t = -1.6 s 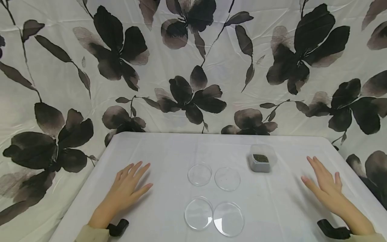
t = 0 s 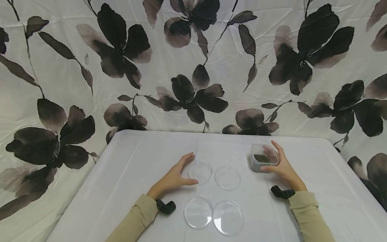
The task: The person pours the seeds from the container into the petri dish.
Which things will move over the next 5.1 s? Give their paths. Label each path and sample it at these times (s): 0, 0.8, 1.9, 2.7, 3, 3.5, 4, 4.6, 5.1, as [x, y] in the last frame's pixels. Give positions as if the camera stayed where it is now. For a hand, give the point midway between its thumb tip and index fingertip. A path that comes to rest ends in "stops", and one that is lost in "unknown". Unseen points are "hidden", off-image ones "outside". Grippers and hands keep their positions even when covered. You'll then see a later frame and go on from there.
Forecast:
clear square seed container: [263, 158] [256, 147] [227, 144] [211, 153] [208, 156] stops
left hand: [190, 166] [196, 171] stops
right hand: [260, 153] [249, 145] [220, 143] [205, 152] [203, 154] [204, 155] [203, 156] [201, 155] [205, 153]

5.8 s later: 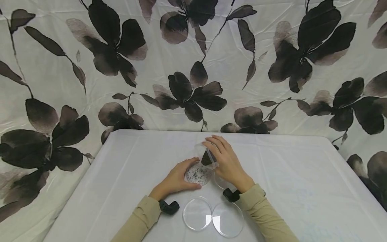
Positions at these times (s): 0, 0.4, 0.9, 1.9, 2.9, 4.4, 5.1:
clear square seed container: [206, 155] [206, 156] [207, 155] [208, 153] [228, 144] [259, 149] [258, 148]
right hand: [206, 151] [205, 151] [206, 151] [206, 149] [221, 142] [255, 146] [259, 143]

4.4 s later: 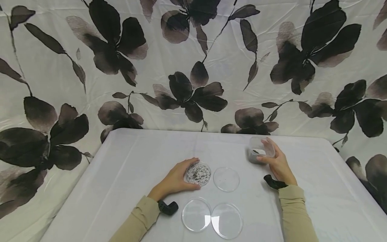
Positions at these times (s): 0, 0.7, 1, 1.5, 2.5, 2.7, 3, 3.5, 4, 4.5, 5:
clear round petri dish lid: [226, 179] [226, 179] [226, 179] [226, 179] [227, 179] [227, 179] [226, 178] [225, 177] [225, 174] [224, 172] [219, 168]
right hand: [256, 147] [260, 144] [261, 136] [245, 140] [221, 176] [220, 178] [220, 177] [217, 176] [217, 170] [216, 166] [209, 162]

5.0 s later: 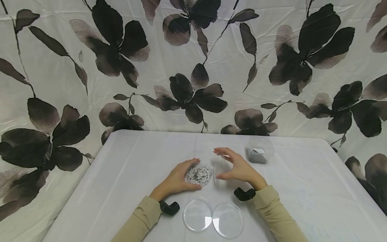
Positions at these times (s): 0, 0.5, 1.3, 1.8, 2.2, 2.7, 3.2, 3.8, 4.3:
clear round petri dish lid: [220, 168] [214, 163] [207, 166] [204, 167] [200, 171] [199, 172] [198, 173] stops
right hand: [210, 162] [206, 159] [202, 162] [196, 163] [192, 168] [190, 171] [188, 173] stops

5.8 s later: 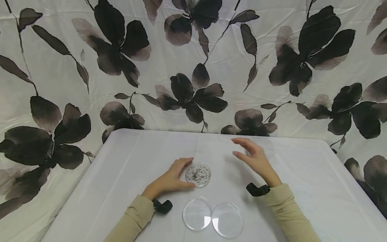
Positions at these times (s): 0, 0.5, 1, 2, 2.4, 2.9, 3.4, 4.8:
clear square seed container: [258, 150] [258, 150] [259, 150] [260, 151] [259, 152] [247, 160] [229, 173] [205, 193]
left hand: [188, 171] [179, 197] [189, 212] stops
right hand: [228, 146] [271, 137] [258, 149] [254, 150] [253, 151] [243, 159] [225, 170] [208, 183]

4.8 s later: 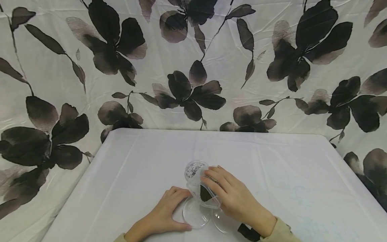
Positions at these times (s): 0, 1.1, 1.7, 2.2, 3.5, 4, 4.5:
clear square seed container: [203, 190] [201, 191] [200, 192] [201, 190] [226, 164] [246, 154] [255, 155]
right hand: [206, 181] [201, 182] [198, 184] [202, 181] [222, 165] [242, 154] [252, 153]

